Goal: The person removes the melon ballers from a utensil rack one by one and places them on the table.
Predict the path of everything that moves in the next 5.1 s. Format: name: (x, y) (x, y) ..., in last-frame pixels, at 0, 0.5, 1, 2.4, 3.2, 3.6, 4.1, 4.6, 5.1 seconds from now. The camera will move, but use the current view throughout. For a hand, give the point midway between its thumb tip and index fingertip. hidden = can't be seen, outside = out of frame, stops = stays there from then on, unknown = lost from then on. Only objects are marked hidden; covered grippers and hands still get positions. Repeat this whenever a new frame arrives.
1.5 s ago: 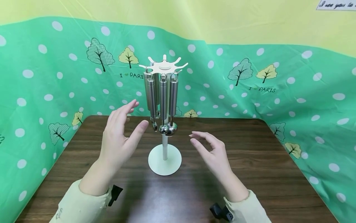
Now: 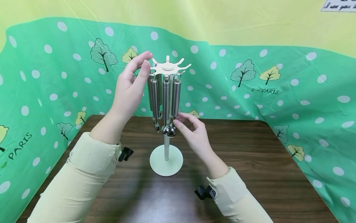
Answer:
large steel melon baller: (176, 105) (175, 105) (180, 105) (202, 122) (200, 149) (196, 159) (195, 164) stops
medium round steel melon baller: (166, 105) (166, 105) (166, 105) (171, 102) (175, 102) stops
small oval steel melon baller: (155, 102) (155, 102) (155, 102) (161, 103) (165, 104) stops
left hand: (154, 58) (156, 57) (157, 60) (164, 68) (157, 68) stops
right hand: (181, 119) (177, 121) (180, 121) (205, 136) (203, 156) (200, 165) (199, 169) stops

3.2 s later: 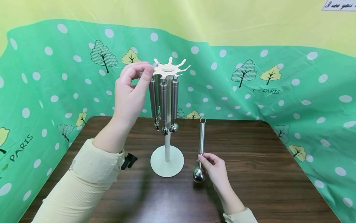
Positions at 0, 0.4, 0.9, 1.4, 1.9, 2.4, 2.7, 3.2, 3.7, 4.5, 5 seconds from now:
large steel melon baller: (201, 151) (198, 160) (196, 166) (195, 165) stops
right hand: (204, 158) (201, 166) (200, 170) (200, 169) (200, 169) (200, 170) (200, 171) (199, 171) (202, 162) (192, 131) (182, 119)

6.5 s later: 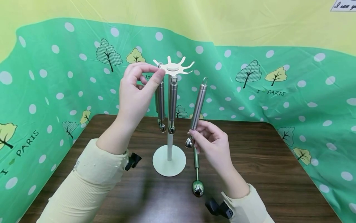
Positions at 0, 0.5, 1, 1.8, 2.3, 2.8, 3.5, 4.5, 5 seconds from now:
medium round steel melon baller: (197, 112) (206, 128) (210, 139) (211, 156) (211, 165) (210, 168) stops
right hand: (197, 130) (208, 143) (212, 151) (216, 166) (217, 173) (217, 176) (216, 174) (217, 173) (217, 161)

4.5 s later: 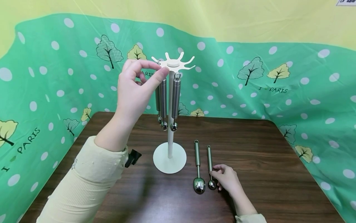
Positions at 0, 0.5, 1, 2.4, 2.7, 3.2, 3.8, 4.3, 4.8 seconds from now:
left hand: (169, 69) (169, 69) (169, 69) (155, 61) (155, 57) (158, 57) (158, 57) (158, 61) (158, 63)
right hand: (218, 171) (219, 159) (213, 150) (198, 131) (195, 127) (191, 119) (184, 114) stops

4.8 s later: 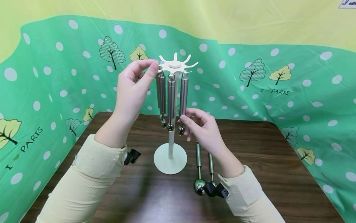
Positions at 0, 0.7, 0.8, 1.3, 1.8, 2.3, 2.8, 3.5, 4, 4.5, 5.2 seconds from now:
small oval steel melon baller: (184, 103) (192, 99) (194, 100) (202, 108) (208, 119) (218, 129) (226, 139) (230, 153) (232, 161) (231, 166) (226, 168)
left hand: (162, 63) (163, 65) (163, 65) (164, 67) (164, 68) (166, 69) (167, 70) stops
right hand: (187, 116) (194, 114) (195, 115) (203, 122) (209, 132) (220, 140) (229, 149) (233, 160) (237, 165) (236, 169) (232, 172)

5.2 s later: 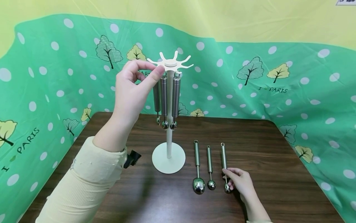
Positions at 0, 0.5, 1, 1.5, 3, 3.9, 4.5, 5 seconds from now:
right hand: (230, 171) (229, 172) (228, 172) (228, 172) (233, 166) (220, 143) (209, 129) (200, 119)

